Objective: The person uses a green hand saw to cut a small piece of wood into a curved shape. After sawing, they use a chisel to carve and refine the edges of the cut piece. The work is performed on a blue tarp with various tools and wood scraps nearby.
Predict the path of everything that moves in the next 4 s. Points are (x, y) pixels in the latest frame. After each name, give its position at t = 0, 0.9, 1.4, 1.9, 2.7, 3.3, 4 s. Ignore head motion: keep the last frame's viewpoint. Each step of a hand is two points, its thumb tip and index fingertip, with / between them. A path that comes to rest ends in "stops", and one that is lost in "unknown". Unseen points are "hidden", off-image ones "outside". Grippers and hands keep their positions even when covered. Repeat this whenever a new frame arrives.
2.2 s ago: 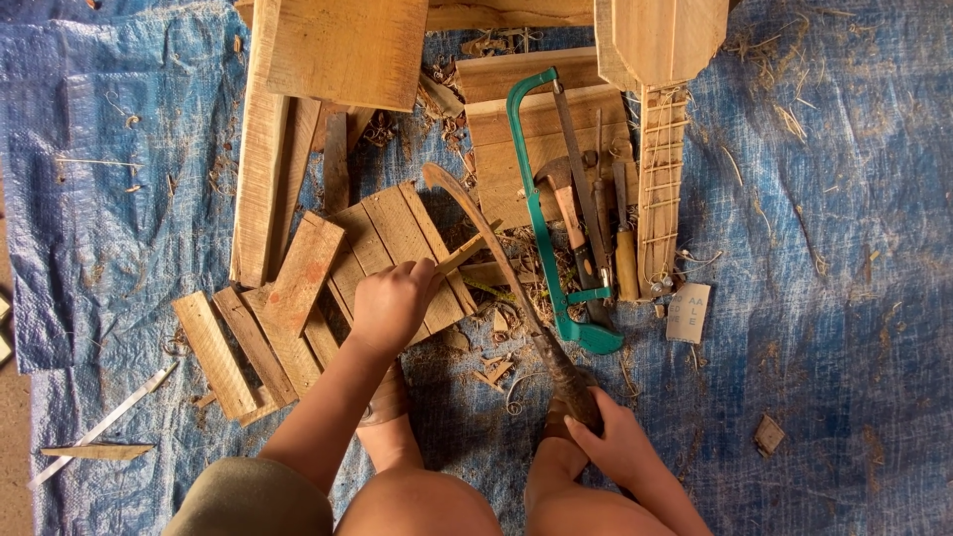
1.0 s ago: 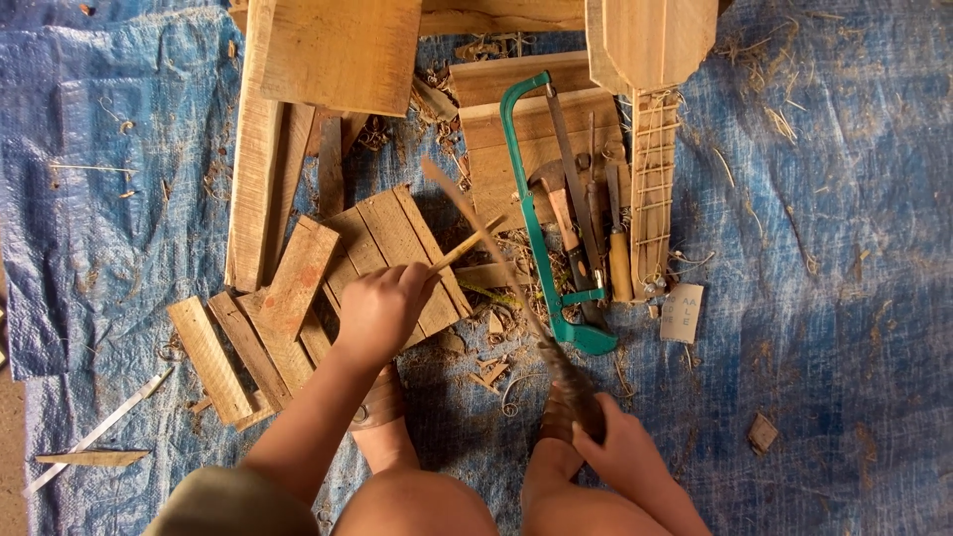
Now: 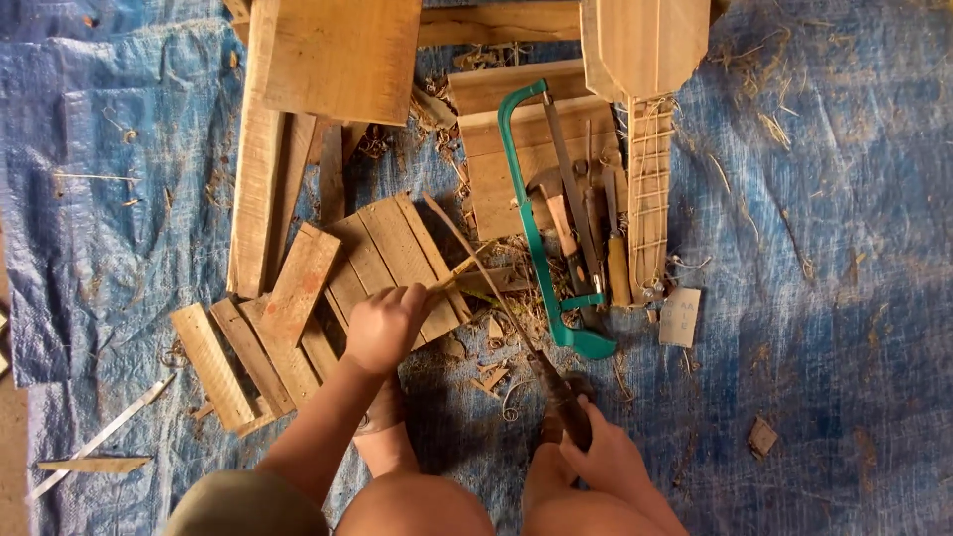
long machete with dark handle: (515, 323) (509, 331) (517, 331) (501, 339) (506, 336) (507, 312) (493, 327)
small flat wood piece with rounded end: (459, 270) (448, 285) (456, 264) (443, 284) (445, 283) (452, 257) (435, 278)
left hand: (436, 299)/(420, 312) (427, 303)/(408, 318) (432, 297)/(412, 308) (422, 302)/(399, 317) (428, 302)/(406, 319) (424, 290)/(411, 295) (416, 301)/(395, 312)
right hand: (564, 444)/(580, 403) (562, 445)/(574, 413) (563, 439)/(573, 413) (554, 439)/(562, 421) (558, 441)/(571, 414) (556, 435)/(566, 422) (533, 434)/(546, 406)

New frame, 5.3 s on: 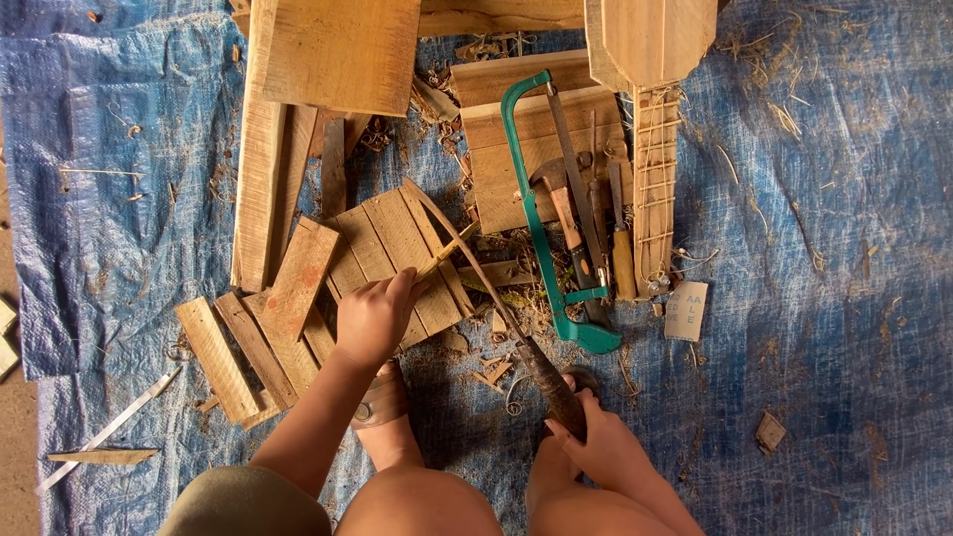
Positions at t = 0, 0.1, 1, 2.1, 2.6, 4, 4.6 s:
long machete with dark handle: (503, 310) (503, 309) (494, 299) (542, 208) (526, 249) (511, 269) (512, 281)
small flat wood piece with rounded end: (441, 258) (440, 257) (429, 251) (481, 169) (462, 214) (464, 228) (464, 227)
left hand: (420, 284)/(410, 281) (420, 284)/(410, 279) (412, 267)/(400, 262) (459, 184)/(446, 178) (446, 218)/(440, 221) (448, 245)/(439, 245) (445, 248)/(441, 247)
right hand: (549, 426)/(564, 400) (550, 425)/(564, 400) (541, 407)/(564, 378) (591, 361)/(587, 345) (567, 373)/(579, 352) (549, 360)/(567, 341) (551, 370)/(563, 362)

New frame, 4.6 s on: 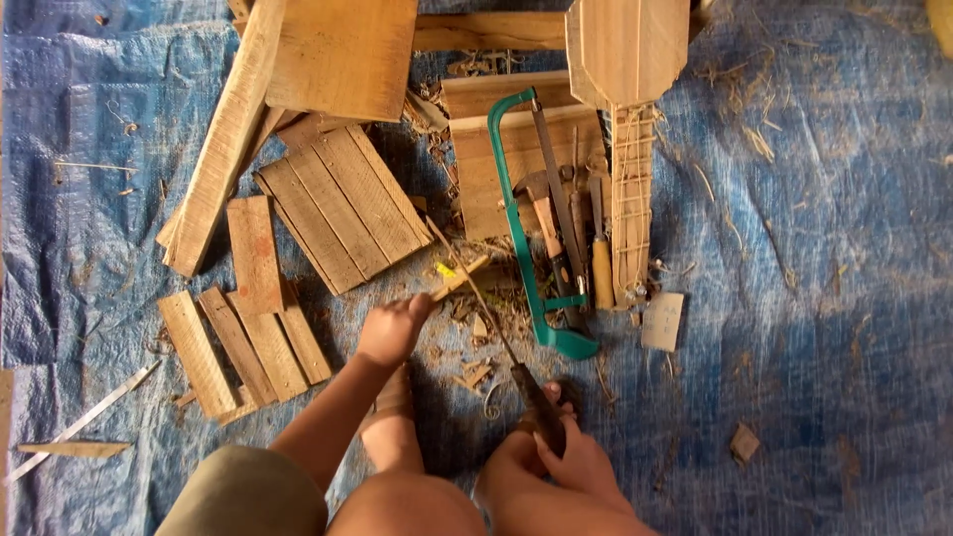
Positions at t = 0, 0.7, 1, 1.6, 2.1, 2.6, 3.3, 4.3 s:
long machete with dark handle: (500, 337) (504, 329) (511, 323) (512, 327) (503, 334) (508, 326) (497, 330) (529, 344)
small flat wood piece with rounded end: (453, 283) (454, 272) (466, 266) (464, 275) (457, 273) (461, 275) (439, 277) (458, 291)
left hand: (432, 304)/(427, 303) (427, 308)/(423, 305) (439, 297)/(434, 293) (432, 302)/(425, 293) (422, 300)/(419, 301) (421, 311)/(409, 317) (417, 326)/(405, 291) (432, 357)/(392, 281)
right hand: (538, 435)/(551, 423) (545, 442)/(564, 410) (541, 439)/(553, 426) (544, 439)/(558, 427) (538, 439)/(549, 436) (541, 438)/(554, 426) (538, 437)/(549, 432) (559, 458)/(574, 459)

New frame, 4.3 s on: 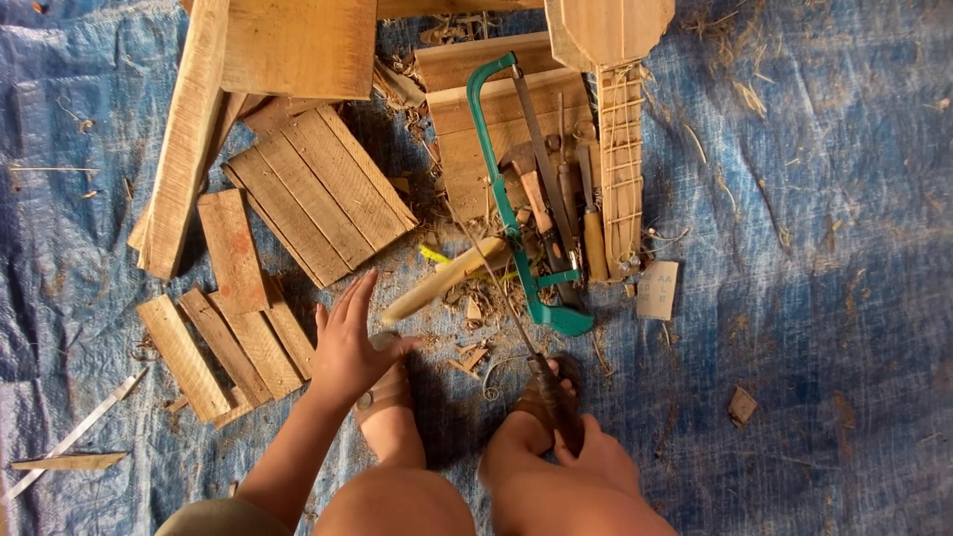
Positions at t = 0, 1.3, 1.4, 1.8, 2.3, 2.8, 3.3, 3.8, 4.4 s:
long machete with dark handle: (520, 328) (502, 314) (492, 328) (498, 320) (489, 319) (485, 319) (510, 306) (500, 320) (503, 322)
small flat wood piece with rounded end: (442, 280) (441, 264) (430, 274) (435, 263) (425, 266) (407, 276) (430, 275) stops
left hand: (421, 350)/(374, 275) (402, 301)/(402, 286) (397, 308)/(394, 294) (394, 301)/(397, 293) (390, 307)/(390, 280) (392, 325)/(348, 262) (421, 344)/(374, 267) (419, 339)/(371, 264) (418, 334)/(370, 261)
right hand: (556, 438)/(570, 438) (543, 431)/(554, 422) (535, 430)/(547, 423) (546, 432)/(557, 426) (541, 428)/(553, 423) (542, 432)/(552, 412) (550, 433)/(560, 422) (549, 433)/(561, 415) (542, 431)/(554, 422)

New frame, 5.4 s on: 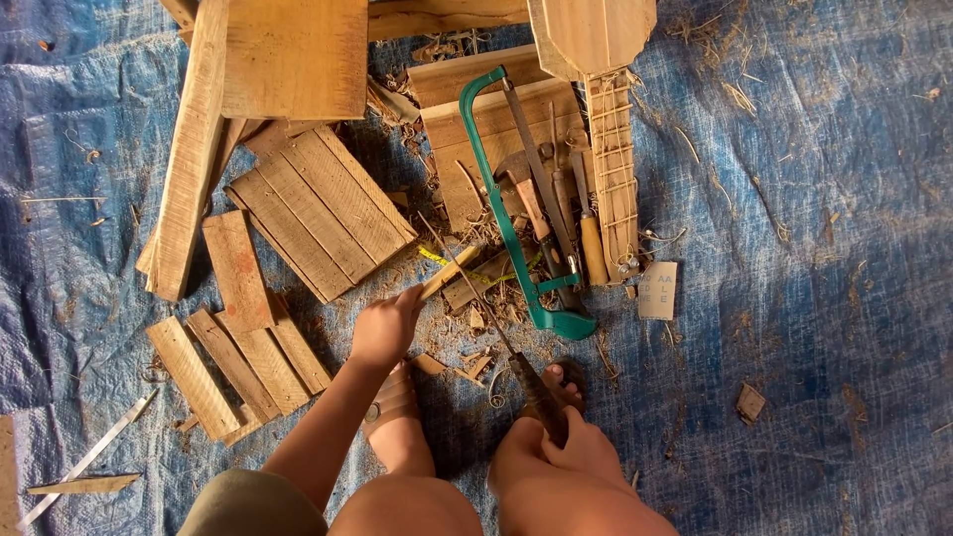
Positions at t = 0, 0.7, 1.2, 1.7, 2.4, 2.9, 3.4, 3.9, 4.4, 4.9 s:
long machete with dark handle: (497, 329) (500, 329) (499, 329) (491, 329) (495, 324) (505, 330) (500, 332) (503, 342) (517, 328) (512, 333)
small flat wood piece with rounded end: (445, 272) (445, 274) (446, 273) (433, 272) (426, 270) (415, 292) stops
left hand: (420, 300)/(421, 289) (419, 298)/(420, 286) (421, 298)/(421, 288) (412, 293)/(411, 283) (410, 290)/(408, 289) (392, 321)/(356, 273) (340, 294)/(319, 273) (326, 287)/(309, 270) (324, 282)/(313, 269) (336, 286)/(323, 274)
right hand: (543, 435)/(552, 422) (548, 436)/(554, 423) (539, 435)/(548, 418) (533, 425)/(546, 420) (535, 433)/(545, 424) (537, 435)/(549, 427) (546, 440)/(559, 435) (554, 451)/(568, 450) (554, 441)/(568, 438) (553, 440)/(569, 435)

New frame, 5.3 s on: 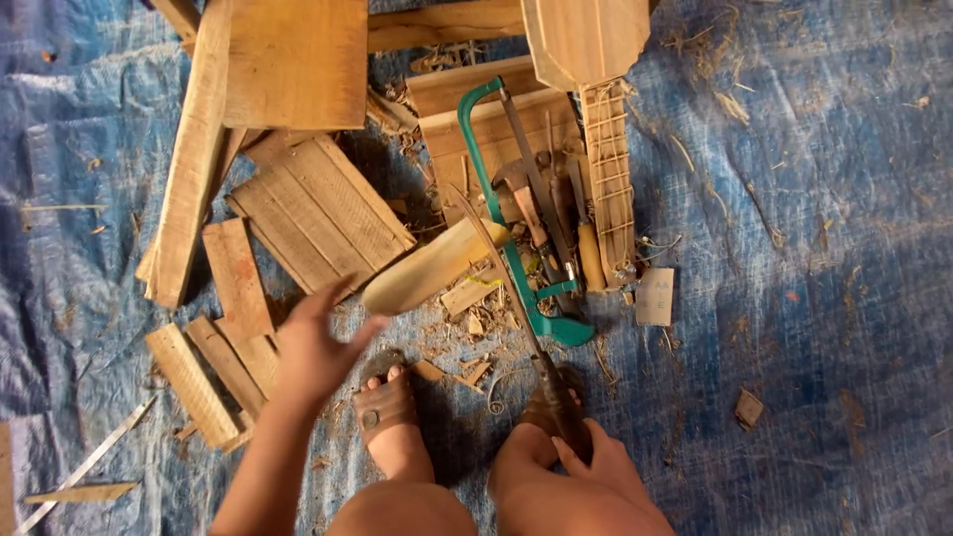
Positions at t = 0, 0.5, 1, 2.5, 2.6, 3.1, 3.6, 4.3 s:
long machete with dark handle: (527, 325) (502, 339) (489, 326) (492, 323) (501, 319) (499, 320) (494, 327) (481, 330)
small flat wood piece with rounded end: (432, 266) (425, 287) (414, 282) (396, 283) stops
left hand: (384, 322)/(350, 276) (407, 323)/(402, 321) (396, 315)/(391, 311) (310, 317)/(287, 253) (294, 316)/(275, 254) (245, 296)/(247, 269) (247, 294)/(254, 276) (244, 295)/(237, 277)
right hand: (552, 440)/(563, 433) (541, 439)/(554, 431) (530, 420)/(545, 412) (529, 421)/(546, 401) (530, 417)/(552, 396) (529, 417)/(545, 402) (528, 422)/(542, 415) (531, 434)/(540, 424)

